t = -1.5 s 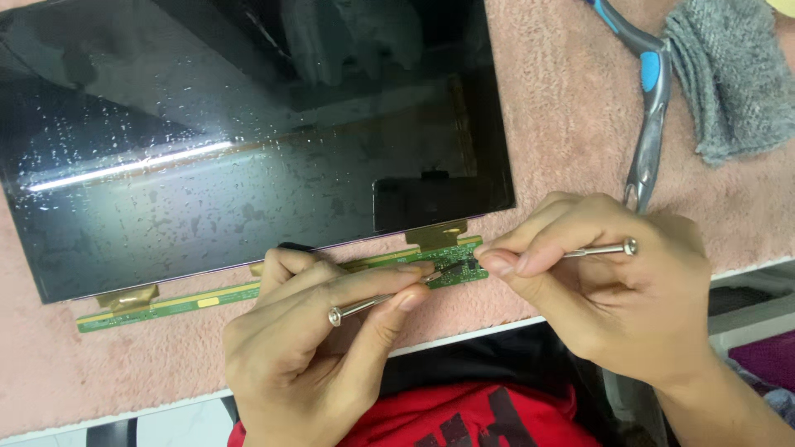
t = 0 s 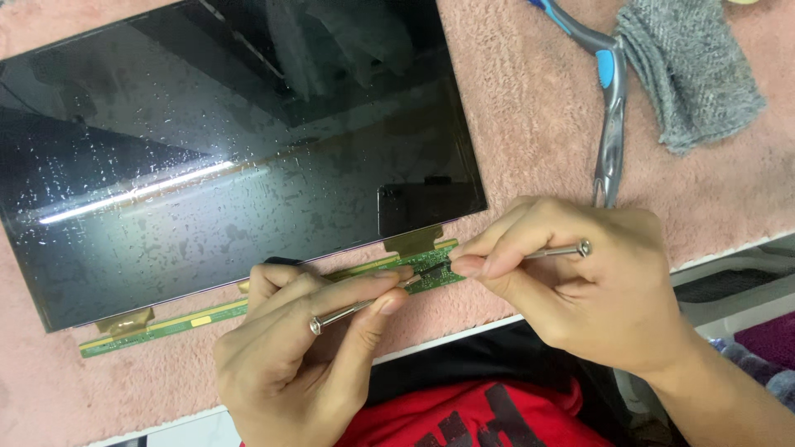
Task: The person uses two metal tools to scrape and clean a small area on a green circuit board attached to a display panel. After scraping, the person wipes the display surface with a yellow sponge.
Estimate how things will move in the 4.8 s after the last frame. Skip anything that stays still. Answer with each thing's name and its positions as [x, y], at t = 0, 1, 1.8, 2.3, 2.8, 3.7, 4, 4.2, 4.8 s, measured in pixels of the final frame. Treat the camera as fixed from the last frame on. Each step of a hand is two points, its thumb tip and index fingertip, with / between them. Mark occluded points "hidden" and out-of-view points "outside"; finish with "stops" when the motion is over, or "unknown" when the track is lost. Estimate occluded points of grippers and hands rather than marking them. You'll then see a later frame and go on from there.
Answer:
thin silver precision screwdriver: [522, 257] [527, 254] [528, 254] [533, 249] [542, 242] [532, 248] [553, 235] [547, 252] [535, 257]
right hand: [462, 266]/[489, 270] [460, 271]/[488, 272] [459, 269]/[490, 271] [464, 260]/[495, 264] [474, 264]/[500, 259] [476, 259]/[497, 266] [486, 264]/[515, 250] [484, 268]/[514, 259] [472, 269]/[504, 270]

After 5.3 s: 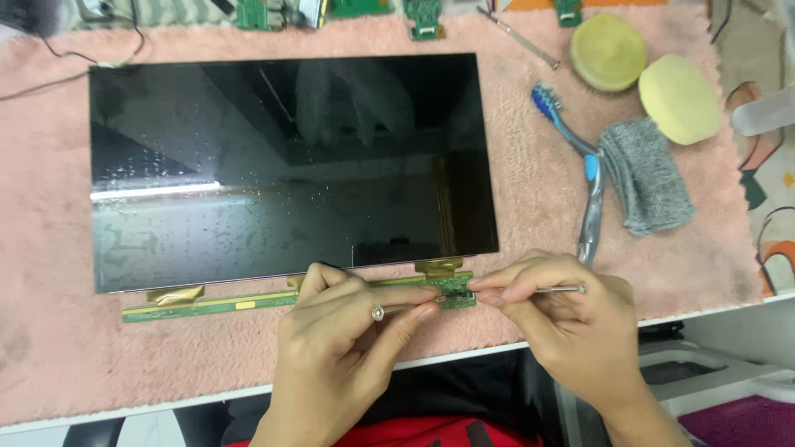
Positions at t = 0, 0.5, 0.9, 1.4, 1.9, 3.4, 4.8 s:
thin silver precision screwdriver: [409, 305] [409, 311] [406, 307] [405, 311] [391, 311] [399, 319] [407, 316]
left hand: [428, 306]/[432, 296] [436, 325]/[440, 305] [430, 323]/[435, 309] [430, 324]/[434, 312] [421, 322]/[421, 317] [427, 329]/[427, 319] [431, 320]/[432, 309]
right hand: [487, 298]/[510, 298] [480, 304]/[499, 299] [482, 299]/[500, 301] [488, 290]/[505, 284] [500, 291]/[522, 282] [481, 316]/[505, 311] [504, 292]/[527, 286]

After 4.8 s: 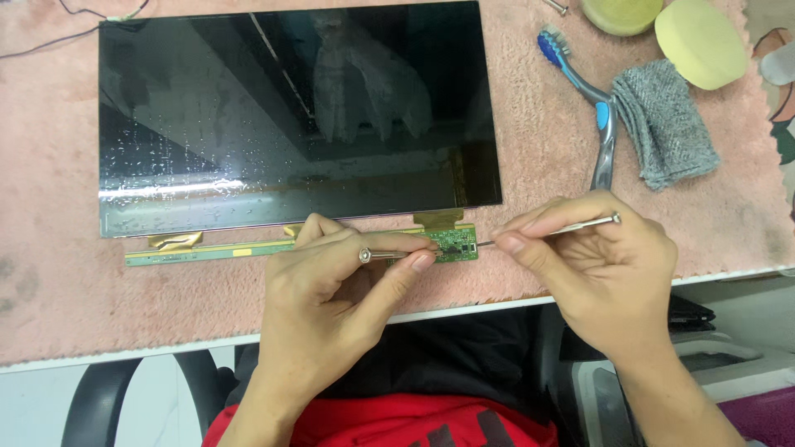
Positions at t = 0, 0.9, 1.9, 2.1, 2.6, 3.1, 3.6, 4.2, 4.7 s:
thin silver precision screwdriver: [400, 255] [401, 254] [403, 258] [405, 258] [394, 250] [385, 245] [392, 256] stops
thin silver precision screwdriver: [551, 232] [540, 239] stops
left hand: [425, 259]/[427, 248] [428, 259]/[430, 247] [430, 264]/[430, 249] [431, 263]/[432, 249] [420, 255]/[422, 244] [407, 249]/[402, 239] [421, 262]/[422, 253] stops
right hand: [506, 241]/[530, 232] [486, 251]/[511, 244] [491, 247]/[514, 239] [490, 249]/[516, 240] [491, 254]/[516, 243] stops

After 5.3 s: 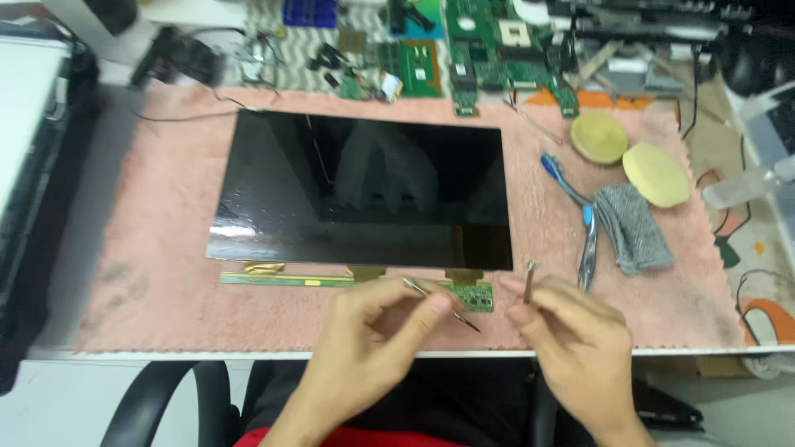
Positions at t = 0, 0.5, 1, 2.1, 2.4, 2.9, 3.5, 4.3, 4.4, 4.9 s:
thin silver precision screwdriver: [440, 304] [376, 313] [312, 311] outside outside [324, 6] [328, 9] [319, 6] stops
thin silver precision screwdriver: [528, 288] [407, 334] [328, 304] outside outside [336, 4] [344, 10] [336, 13] [338, 15] [329, 10]
left hand: [449, 303]/[459, 309] [394, 333]/[408, 325] [321, 323]/[311, 325] [232, 220]/[224, 184] [234, 218]/[225, 181] [236, 221]/[229, 187] [244, 224]/[235, 190] stops
right hand: [510, 307]/[508, 305] [399, 344]/[394, 323] [303, 269]/[289, 311] outside outside outside outside outside outside [317, 6]/outside

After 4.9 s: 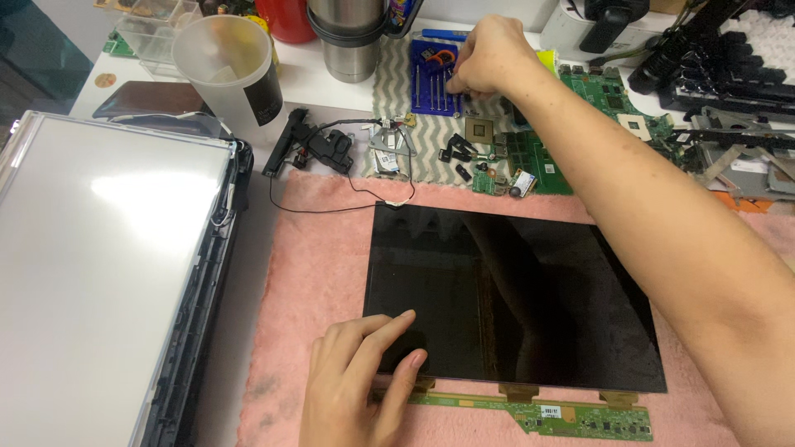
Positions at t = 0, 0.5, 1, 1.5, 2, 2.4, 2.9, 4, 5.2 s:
round darker yellow sponge: [752, 245] [752, 245] [752, 245] [752, 245] [752, 245] [734, 244] [547, 248] [377, 230] [389, 349]
left hand: [418, 353]/[412, 316] [419, 350]/[415, 317] [419, 347]/[414, 316] [408, 338]/[402, 313] [375, 318]/[380, 333] [371, 365]/[373, 358] [396, 414]/[395, 394] [408, 433]/[378, 394] [422, 443]/[382, 375]
right hand: [441, 90]/[459, 80] [452, 117]/[458, 105] [463, 103]/[469, 113] [473, 100]/[482, 109] [785, 232]/[778, 229] [727, 255]/[724, 238] [583, 222]/[533, 213] [391, 251]/[363, 227] [411, 387]/[362, 376]

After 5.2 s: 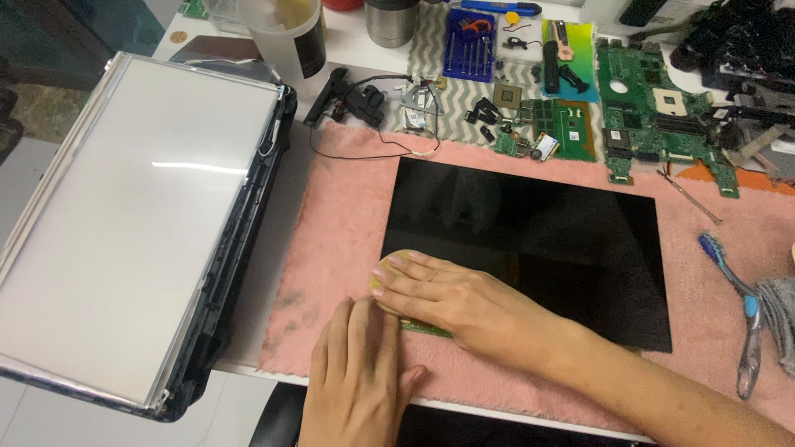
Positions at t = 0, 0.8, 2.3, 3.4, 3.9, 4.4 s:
round darker yellow sponge: [397, 276] hidden [518, 294] [616, 222] hidden hidden
left hand: [422, 376]/[390, 306] [376, 277]/[388, 246] [376, 297]/[394, 226] [370, 306]/[375, 230] [369, 304]/[368, 200] [366, 306]/[384, 186]
right hand: [414, 311]/[372, 296] [423, 312]/[383, 301] [531, 329]/[495, 311] [733, 244]/[615, 228] [399, 268]/[360, 266] [417, 260]/[355, 256]

